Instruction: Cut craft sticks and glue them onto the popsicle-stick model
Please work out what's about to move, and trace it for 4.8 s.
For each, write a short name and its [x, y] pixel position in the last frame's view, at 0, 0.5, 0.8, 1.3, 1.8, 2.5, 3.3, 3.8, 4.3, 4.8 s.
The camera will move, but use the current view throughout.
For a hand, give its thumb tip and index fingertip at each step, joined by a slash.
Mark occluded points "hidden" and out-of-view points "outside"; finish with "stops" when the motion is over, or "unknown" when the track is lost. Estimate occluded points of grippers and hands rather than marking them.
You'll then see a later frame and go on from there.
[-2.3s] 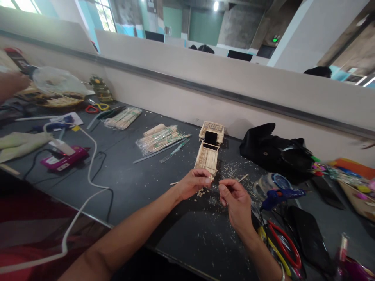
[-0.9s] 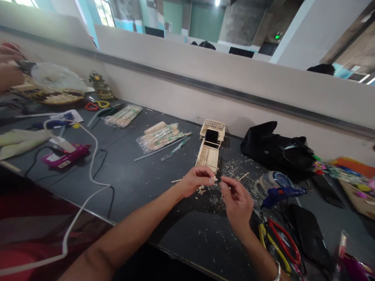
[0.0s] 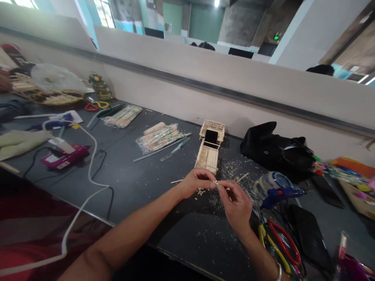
small star-shaped wooden stick assembly: [216, 183] [216, 181] [211, 174] [210, 172] [210, 172] [210, 171] [210, 172] [214, 175] [216, 179] [217, 181]
tiny cut wooden stick piece: hidden hidden hidden hidden hidden hidden [213, 187] [222, 183] stops
left hand: [218, 186]/[215, 183] [218, 185]/[214, 183] [213, 177]/[209, 173] [211, 173]/[208, 170] [211, 174]/[209, 171] [212, 173]/[209, 170] [212, 174]/[209, 171] [216, 179]/[213, 177] [217, 183]/[214, 181] [219, 185]/[215, 182]
right hand: [220, 185]/[216, 187] [220, 184]/[215, 183] [217, 184]/[212, 183] [207, 190]/[202, 193] [205, 190]/[201, 193] [217, 191]/[212, 190] [213, 186]/[212, 187] [223, 183]/[221, 183] stops

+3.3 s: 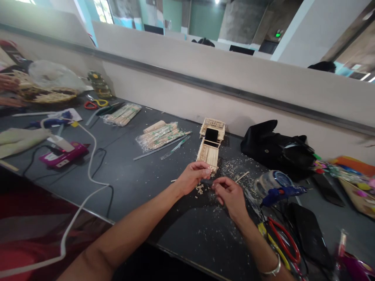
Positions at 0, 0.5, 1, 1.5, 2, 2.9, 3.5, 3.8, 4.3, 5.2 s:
small star-shaped wooden stick assembly: [210, 170] [214, 174] [216, 178] [217, 179] [217, 179] [217, 179] [217, 178] [218, 179] [220, 179] [216, 177]
tiny cut wooden stick piece: [213, 186] [222, 182] [219, 182] [220, 181] [219, 181] hidden hidden hidden hidden hidden
left hand: [212, 172]/[209, 170] [216, 178]/[213, 175] [218, 182]/[214, 179] [219, 183]/[215, 181] [219, 184]/[215, 181] [218, 182]/[215, 180] [219, 181]/[215, 178] [220, 185]/[216, 180] [221, 183]/[219, 179] [219, 179]/[215, 179]
right hand: [213, 184]/[212, 186] [223, 181]/[222, 181] [221, 182]/[219, 181] [220, 181]/[219, 182] [220, 181]/[219, 182] [219, 181]/[220, 182] [218, 180]/[219, 179] [221, 179]/[220, 180] [223, 177]/[222, 181] [219, 183]/[215, 174]

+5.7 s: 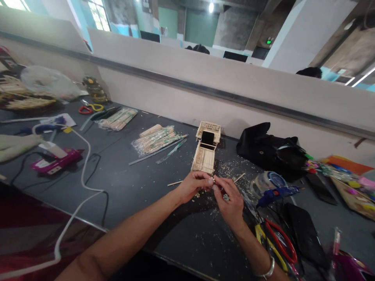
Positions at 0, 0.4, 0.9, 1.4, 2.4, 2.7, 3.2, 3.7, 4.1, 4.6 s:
right hand: [217, 185]/[210, 177] [217, 185]/[210, 178] [217, 184]/[214, 179] [218, 182]/[215, 183] [214, 183]/[213, 181] [216, 182]/[214, 182] [216, 182]/[214, 182] [216, 182]/[215, 183] [215, 183]/[213, 184] [214, 183]/[213, 185]

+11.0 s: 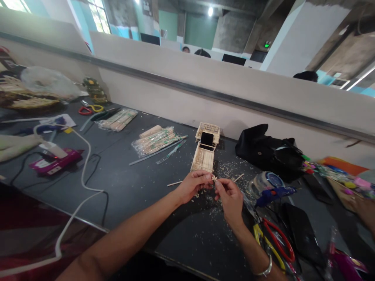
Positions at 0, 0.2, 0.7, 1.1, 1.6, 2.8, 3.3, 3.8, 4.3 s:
left hand: [214, 177]/[213, 177] [215, 180]/[213, 178] [216, 182]/[214, 177] [214, 180]/[212, 179] [216, 184]/[214, 180] [215, 180]/[212, 182] [217, 181]/[213, 184] [217, 184]/[214, 183] [218, 184]/[213, 183]

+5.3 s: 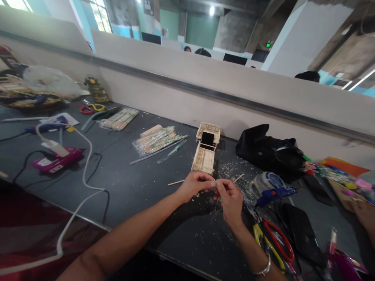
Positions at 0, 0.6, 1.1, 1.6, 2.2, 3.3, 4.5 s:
small star-shaped wooden stick assembly: [216, 181] [215, 180] [215, 182] [213, 178] [214, 180] [210, 172] [210, 172]
blue hot glue gun: [274, 194] [274, 194] [274, 194] [274, 194] [274, 194] [274, 194] [310, 211]
left hand: [219, 185]/[214, 184] [216, 184]/[215, 175] [217, 186]/[216, 181] [214, 177]/[210, 176] [215, 179]/[211, 178] [208, 169]/[207, 170] [209, 172]/[210, 168]
right hand: [217, 180]/[216, 184] [219, 179]/[218, 183] [217, 181]/[215, 185] [223, 177]/[225, 191] [214, 181]/[215, 182] [274, 196]/[288, 193] [283, 203]/[283, 201]

